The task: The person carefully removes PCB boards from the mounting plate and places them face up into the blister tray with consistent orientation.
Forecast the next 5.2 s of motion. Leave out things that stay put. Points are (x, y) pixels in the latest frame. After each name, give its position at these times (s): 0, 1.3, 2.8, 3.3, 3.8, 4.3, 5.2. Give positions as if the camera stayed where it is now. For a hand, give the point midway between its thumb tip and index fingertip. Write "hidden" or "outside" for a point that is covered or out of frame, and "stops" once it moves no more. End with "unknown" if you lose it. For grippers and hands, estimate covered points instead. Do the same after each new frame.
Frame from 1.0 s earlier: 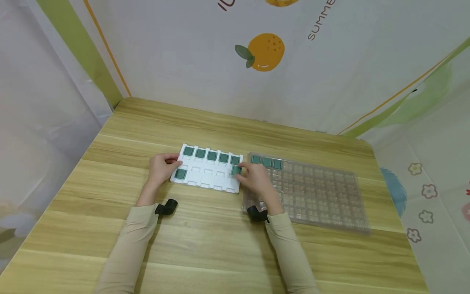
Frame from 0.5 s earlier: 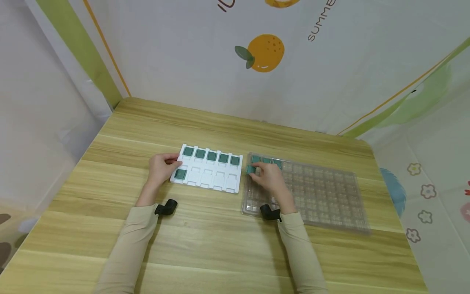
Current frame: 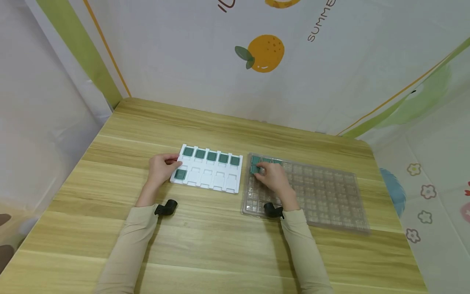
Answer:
right hand: (252, 170) (244, 169) (201, 174) (189, 176) (183, 175) stops

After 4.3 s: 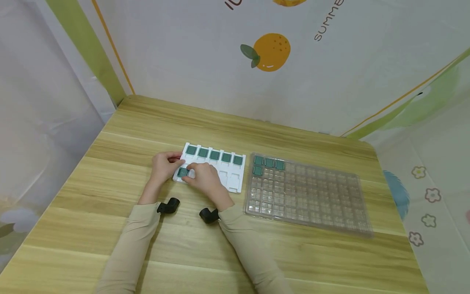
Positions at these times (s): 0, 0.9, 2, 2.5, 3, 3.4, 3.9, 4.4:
green square PCB: (183, 172) (185, 172) (205, 172) (218, 168) (232, 167) (243, 165) (260, 165) (269, 170)
right hand: (181, 174) (183, 172) (203, 173) (215, 170) (229, 168) (241, 167) (257, 167) (267, 172)

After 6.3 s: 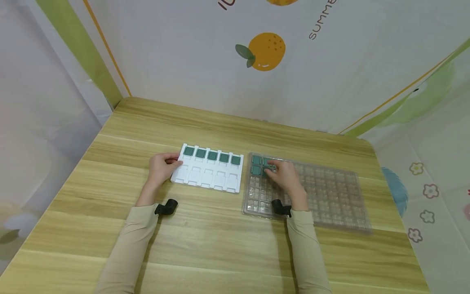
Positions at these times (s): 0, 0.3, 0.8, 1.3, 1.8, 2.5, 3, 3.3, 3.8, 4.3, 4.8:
green square PCB: (236, 160) (236, 160) (236, 160) (236, 160) (236, 159) (236, 159) (239, 159) (243, 159) (255, 162) (265, 164) (275, 166)
right hand: (262, 167) (257, 165) (248, 162) (237, 160) (232, 160) (231, 160) (235, 160) (238, 160) (249, 163) (259, 165) (267, 168)

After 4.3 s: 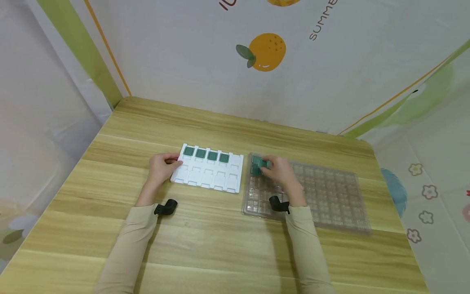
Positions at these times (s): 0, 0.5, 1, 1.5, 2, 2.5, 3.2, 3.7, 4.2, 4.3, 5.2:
green square PCB: (265, 164) (275, 167) (278, 171) (278, 173) stops
right hand: (259, 165) (267, 168) (274, 172) (274, 174) (274, 174) (271, 170) (256, 165) (245, 161) (232, 161) (229, 160) (220, 159)

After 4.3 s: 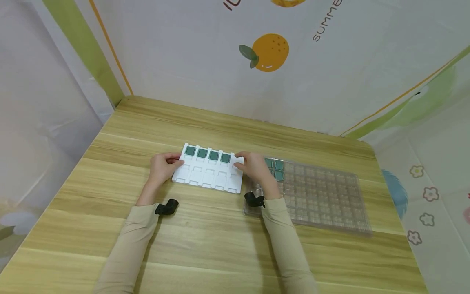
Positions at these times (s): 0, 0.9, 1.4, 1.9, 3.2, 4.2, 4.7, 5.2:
green square PCB: (225, 158) (225, 158) (226, 158) (227, 157) (241, 162) (256, 172) (257, 179) (257, 180)
right hand: (230, 161) (221, 159) (222, 158) (223, 158) (238, 163) (251, 174) (253, 181) (253, 183)

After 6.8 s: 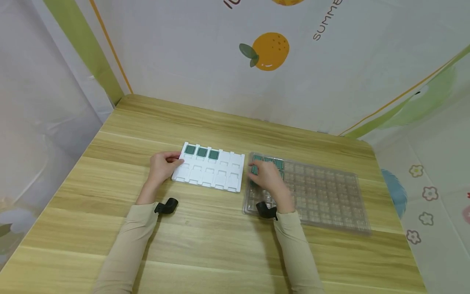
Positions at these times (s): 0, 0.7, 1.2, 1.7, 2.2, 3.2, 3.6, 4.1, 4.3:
right hand: (244, 170) (230, 163) (222, 160) (216, 155) (211, 153) (210, 155) (211, 155) (216, 157) (218, 159)

